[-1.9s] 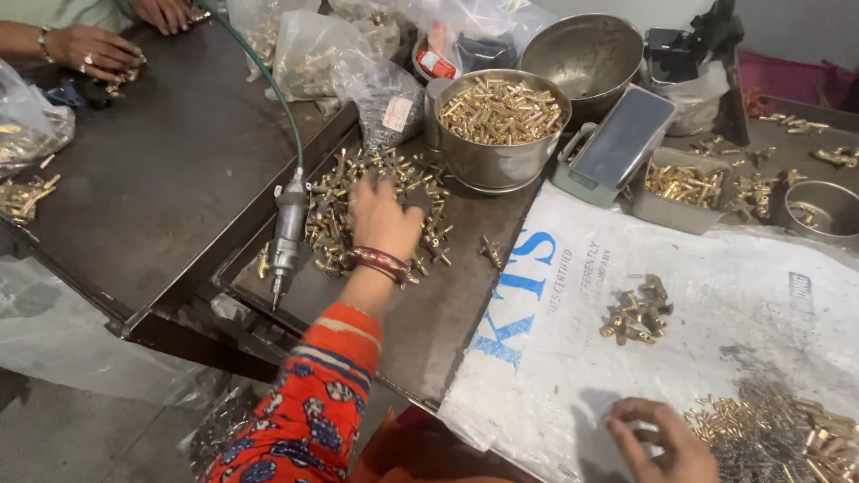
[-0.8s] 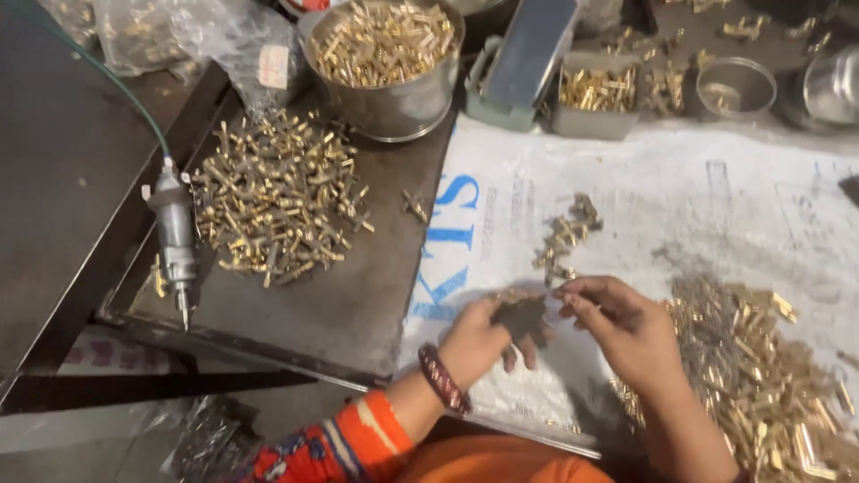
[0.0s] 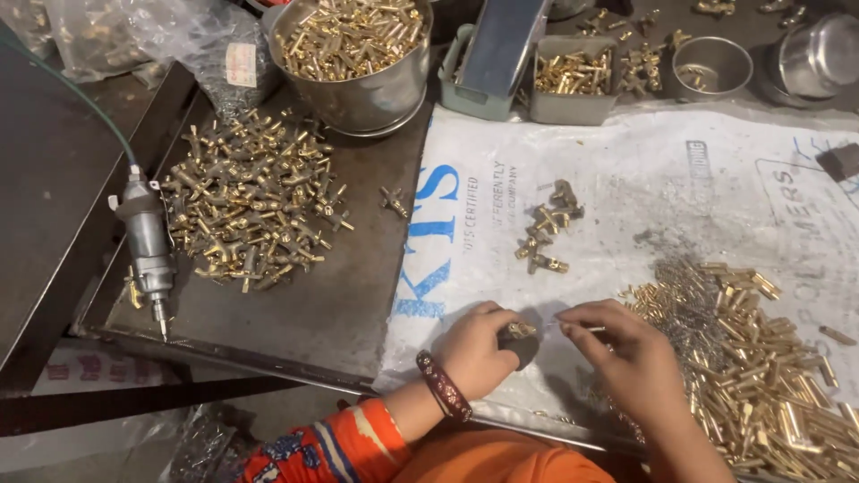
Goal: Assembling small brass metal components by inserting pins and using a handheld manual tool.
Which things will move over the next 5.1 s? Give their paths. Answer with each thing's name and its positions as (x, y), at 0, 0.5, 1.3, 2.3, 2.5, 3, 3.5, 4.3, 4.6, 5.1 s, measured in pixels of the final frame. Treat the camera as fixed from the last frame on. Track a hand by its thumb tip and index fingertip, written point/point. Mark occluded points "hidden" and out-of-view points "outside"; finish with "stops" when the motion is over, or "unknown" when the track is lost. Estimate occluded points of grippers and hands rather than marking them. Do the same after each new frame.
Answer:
brass valve body: (521, 330) (522, 336) (520, 321) (539, 344) (523, 334) (515, 324) (506, 314) (506, 321) stops
left hand: (515, 350)/(524, 328) (516, 355)/(529, 330) (521, 343)/(545, 332) (541, 328)/(548, 355) (526, 315)/(531, 337) (521, 308)/(524, 320) (510, 281)/(518, 321) (514, 292)/(518, 328) (508, 281)/(518, 320) (508, 283)/(518, 311)
right hand: (572, 335)/(565, 319) (564, 348)/(559, 333) (603, 307)/(598, 293) (551, 329)/(540, 320) (596, 308)/(591, 289) (640, 292)/(644, 283) (600, 300)/(606, 290) (632, 290)/(635, 282) (620, 292)/(627, 292) (525, 320)/(528, 311)

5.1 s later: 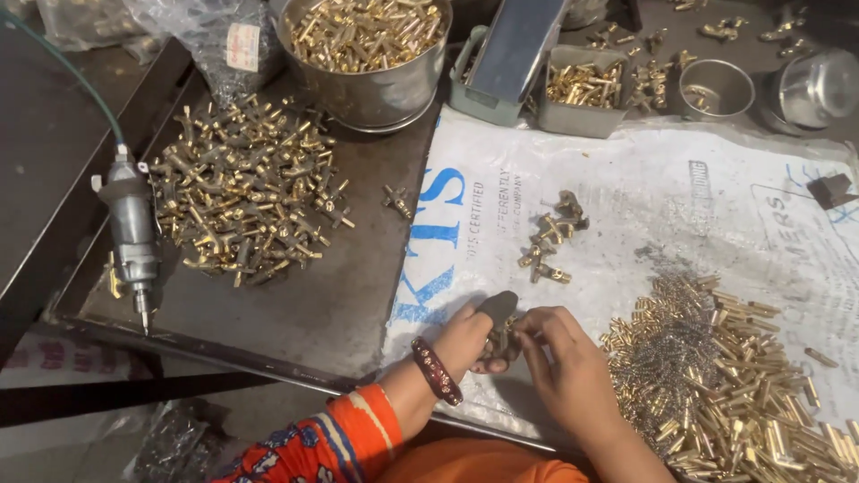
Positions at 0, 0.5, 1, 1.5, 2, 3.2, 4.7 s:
brass valve body: (550, 274) (550, 274) (559, 266) (503, 312) (517, 342) (524, 344) (506, 350)
left hand: (506, 299)/(515, 327) (514, 301)/(530, 333) (506, 329)/(526, 301) (501, 330)/(521, 304) (535, 359)/(536, 346) (518, 365)/(538, 357) (520, 314)/(521, 353)
right hand: (523, 339)/(527, 329) (549, 320)/(552, 311) (555, 285)/(552, 268) (524, 364)/(529, 352) (540, 348)/(543, 325) (560, 348)/(550, 330) (655, 312)/(653, 291)

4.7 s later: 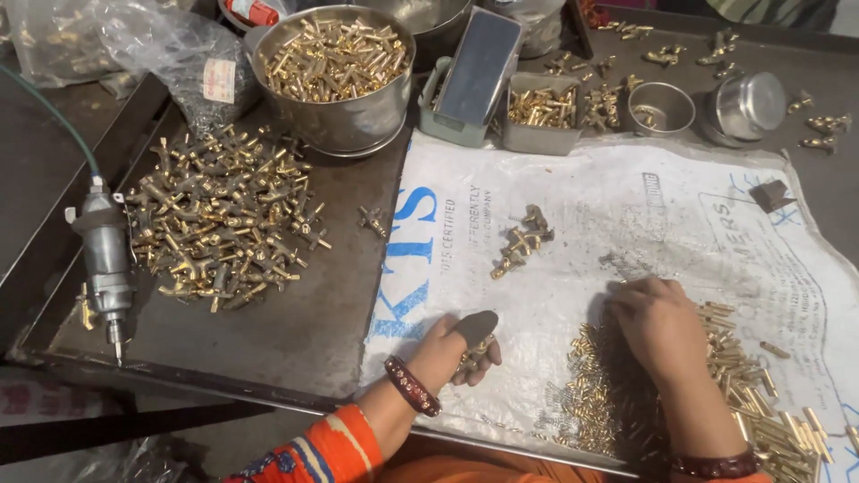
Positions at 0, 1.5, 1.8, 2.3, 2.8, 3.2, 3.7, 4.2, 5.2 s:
brass valve body: (503, 267) (503, 267) (520, 278) (527, 343) (525, 317) (496, 331) (509, 372) (526, 375) (508, 361)
left hand: (487, 318)/(491, 357) (489, 334)/(499, 355) (507, 339)/(495, 315) (504, 356)/(501, 340) (515, 338)/(521, 322) (504, 351)/(515, 341) (518, 387)/(533, 362) (544, 397)/(555, 383) (510, 381)/(520, 371)
right hand: (615, 308)/(611, 288) (528, 270)/(535, 253) (535, 286)/(531, 275) (537, 293)/(530, 279) (544, 267)/(542, 252) (490, 208)/(489, 203) (538, 374)/(532, 358) (562, 384)/(554, 368) (532, 347)/(526, 337)

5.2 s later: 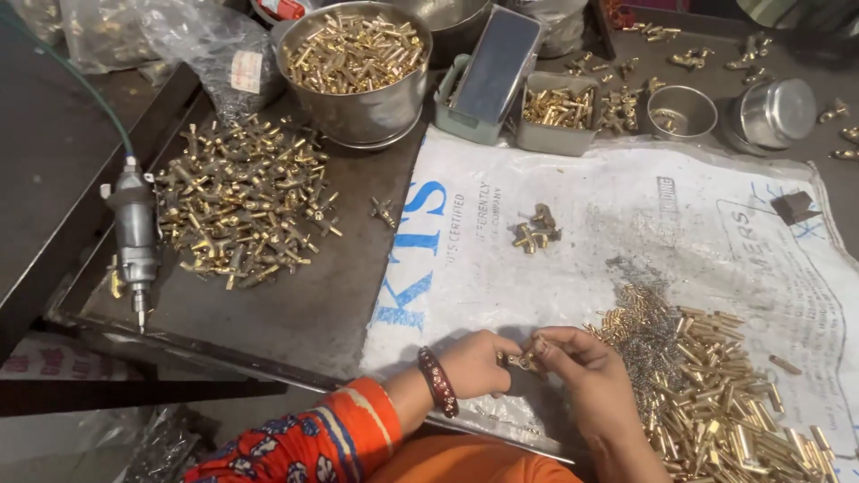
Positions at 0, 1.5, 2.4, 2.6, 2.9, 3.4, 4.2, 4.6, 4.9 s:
brass valve body: (518, 361) (495, 352) hidden hidden hidden hidden hidden hidden hidden
brass valve body: hidden hidden hidden hidden (506, 309) (480, 336) (482, 314) (500, 316) (510, 334)
brass valve body: hidden hidden (555, 208) (538, 231) (532, 335) stops
left hand: (520, 381)/(530, 371) (504, 312)/(516, 332) (276, 236)/(261, 205) (422, 286)/(427, 255) (472, 325)/(484, 298) (466, 337)/(481, 325) (481, 337)/(492, 313) (511, 344)/(515, 314) (520, 354)/(518, 326)
right hand: (543, 348)/(537, 338) (516, 351)/(521, 340) (544, 249)/(549, 203) (537, 251)/(541, 223) (557, 333)/(566, 283) (709, 439)/(711, 380) (509, 258)/(510, 244) (511, 316)/(498, 301) (536, 325)/(516, 318)

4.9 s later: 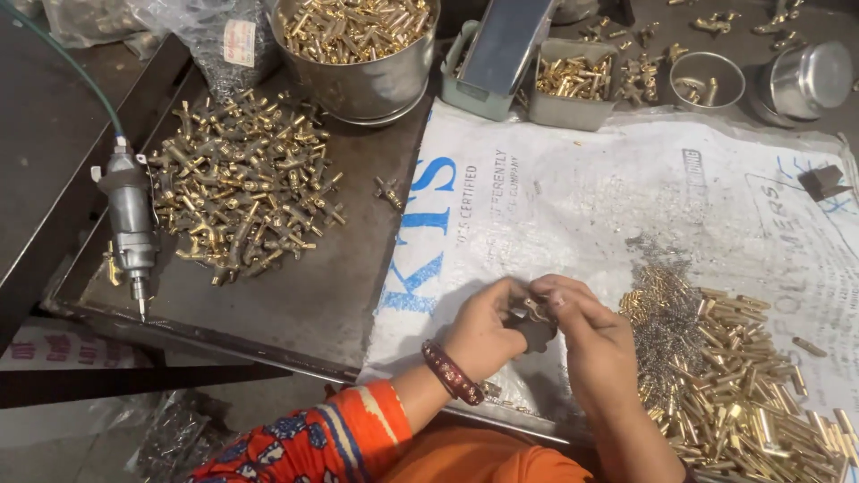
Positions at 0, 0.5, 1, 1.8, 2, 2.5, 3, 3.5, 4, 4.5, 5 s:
brass valve body: (529, 310) (517, 320) (518, 316) (524, 322) (527, 328) (534, 338) (522, 358) (515, 339) (508, 332) stops
brass pin: hidden hidden hidden (734, 282) (560, 334) (555, 333) hidden hidden hidden hidden hidden
left hand: (539, 330)/(537, 302) (523, 342)/(528, 311) (525, 338)/(523, 314) (517, 340)/(535, 318) (522, 348)/(546, 329) (537, 359)/(546, 345) (543, 346)/(542, 356) (527, 311)/(525, 337) (509, 291)/(521, 323) (509, 303)/(523, 315) (513, 300)/(522, 321)
right hand: (556, 300)/(535, 293) (543, 320)/(528, 310) (536, 325)/(525, 302) (738, 299)/(743, 286) (572, 342)/(566, 328) (567, 330)/(563, 328) (542, 348)/(547, 330) (615, 315)/(616, 303) (526, 333)/(529, 319) (522, 336)/(528, 315) (530, 332)/(531, 318)

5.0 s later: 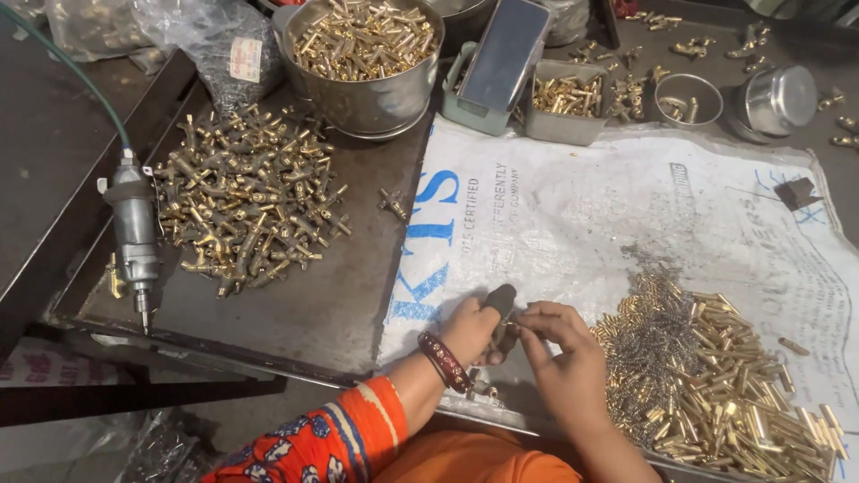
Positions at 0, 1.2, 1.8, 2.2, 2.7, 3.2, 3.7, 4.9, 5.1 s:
brass valve body: (486, 389) (554, 334) (535, 322) (524, 308) (523, 321) (522, 321) (528, 326) (510, 329) (509, 326)
left hand: (504, 304)/(513, 325) (507, 333)/(536, 314) (522, 354)/(556, 337) (521, 336)/(535, 328) (522, 345)/(537, 334) (515, 346)/(544, 329) (531, 348)/(548, 330) (518, 295)/(521, 331) (511, 287)/(522, 316)
right hand: (522, 334)/(523, 320) (564, 348)/(558, 335) (551, 199)/(551, 182) (544, 295)/(539, 281) (656, 301)/(662, 277) (705, 298)/(716, 293) (555, 324)/(552, 316) (625, 309)/(629, 294) (535, 334)/(535, 317)

